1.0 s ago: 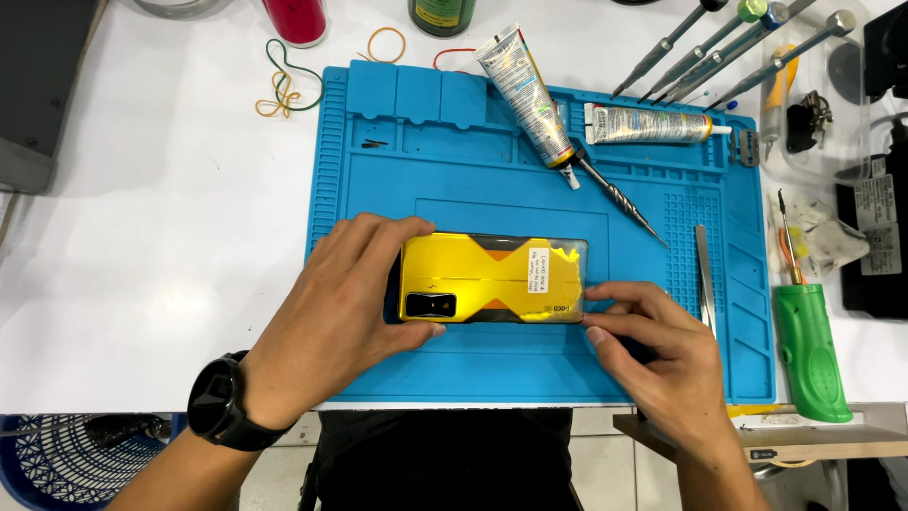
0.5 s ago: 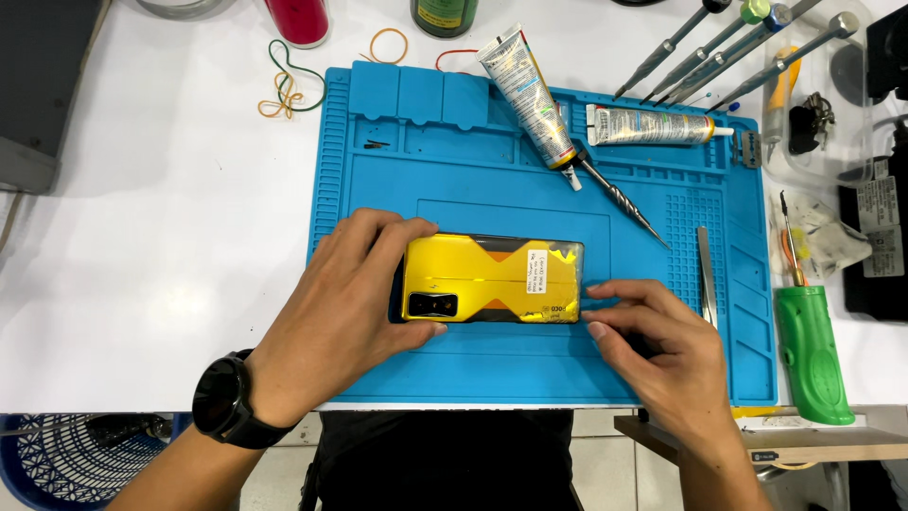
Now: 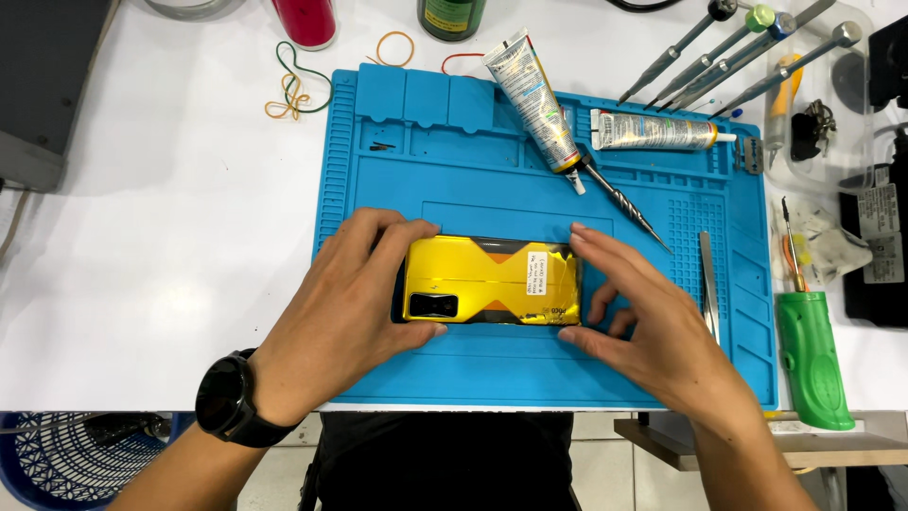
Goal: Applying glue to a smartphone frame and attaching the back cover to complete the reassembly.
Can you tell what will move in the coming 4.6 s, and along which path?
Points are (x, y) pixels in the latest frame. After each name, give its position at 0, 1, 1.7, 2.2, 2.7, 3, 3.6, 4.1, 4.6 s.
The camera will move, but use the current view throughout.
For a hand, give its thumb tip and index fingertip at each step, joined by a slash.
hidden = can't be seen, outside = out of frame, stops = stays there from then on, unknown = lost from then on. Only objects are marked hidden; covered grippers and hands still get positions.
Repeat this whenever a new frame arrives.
yellow phone back cover: (492, 280) (490, 279) (490, 280) (489, 281) (489, 280) (490, 280) (527, 279) (575, 281) (664, 282)
left hand: (433, 331)/(433, 231) (434, 335)/(430, 225) (434, 339)/(429, 227) (437, 336)/(429, 228) (442, 333)/(430, 227) (447, 334)/(435, 226) (484, 336)/(473, 222) (527, 347)/(528, 217) (586, 351)/(597, 209)
right hand: (570, 339)/(569, 243) (564, 335)/(562, 245) (565, 337)/(560, 246) (565, 335)/(560, 247) (567, 335)/(562, 249) (570, 336)/(567, 245) (600, 344)/(613, 246) (659, 336)/(680, 266) (661, 340)/(677, 284)

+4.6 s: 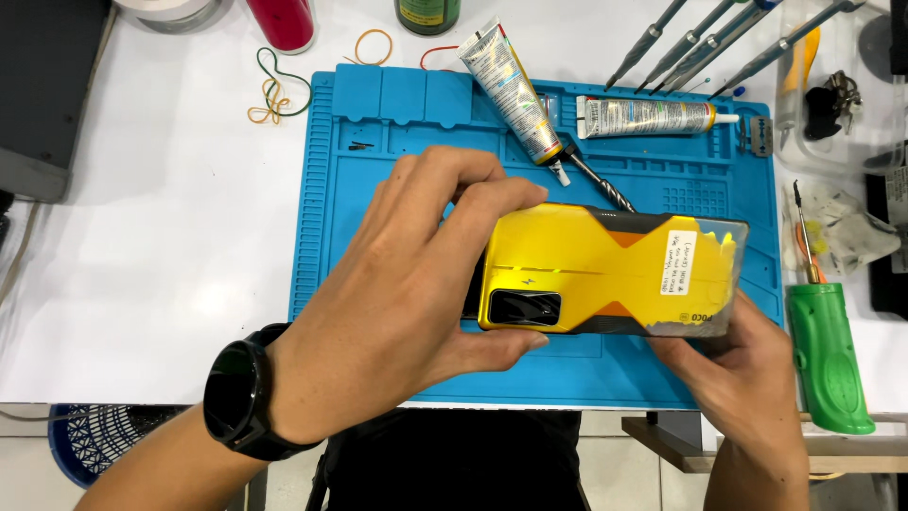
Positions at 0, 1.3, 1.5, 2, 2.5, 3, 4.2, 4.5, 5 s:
yellow phone back cover: (611, 271) (620, 268) (599, 263) (562, 252) (550, 257) (502, 265) (477, 275) stops
left hand: (541, 344)/(534, 197) (559, 336)/(544, 207) (540, 331)/(514, 207) (509, 319)/(476, 196) (500, 326)/(466, 203) (458, 324)/(429, 216) (427, 323)/(414, 223) stops
right hand: (650, 332)/(669, 273) (734, 300)/(744, 258) (713, 302)/(721, 263) (570, 319)/(602, 317) (592, 313)/(611, 322) (570, 337)/(577, 308) (581, 315)/(576, 293) (575, 311)/(575, 298) (580, 310)/(579, 302)

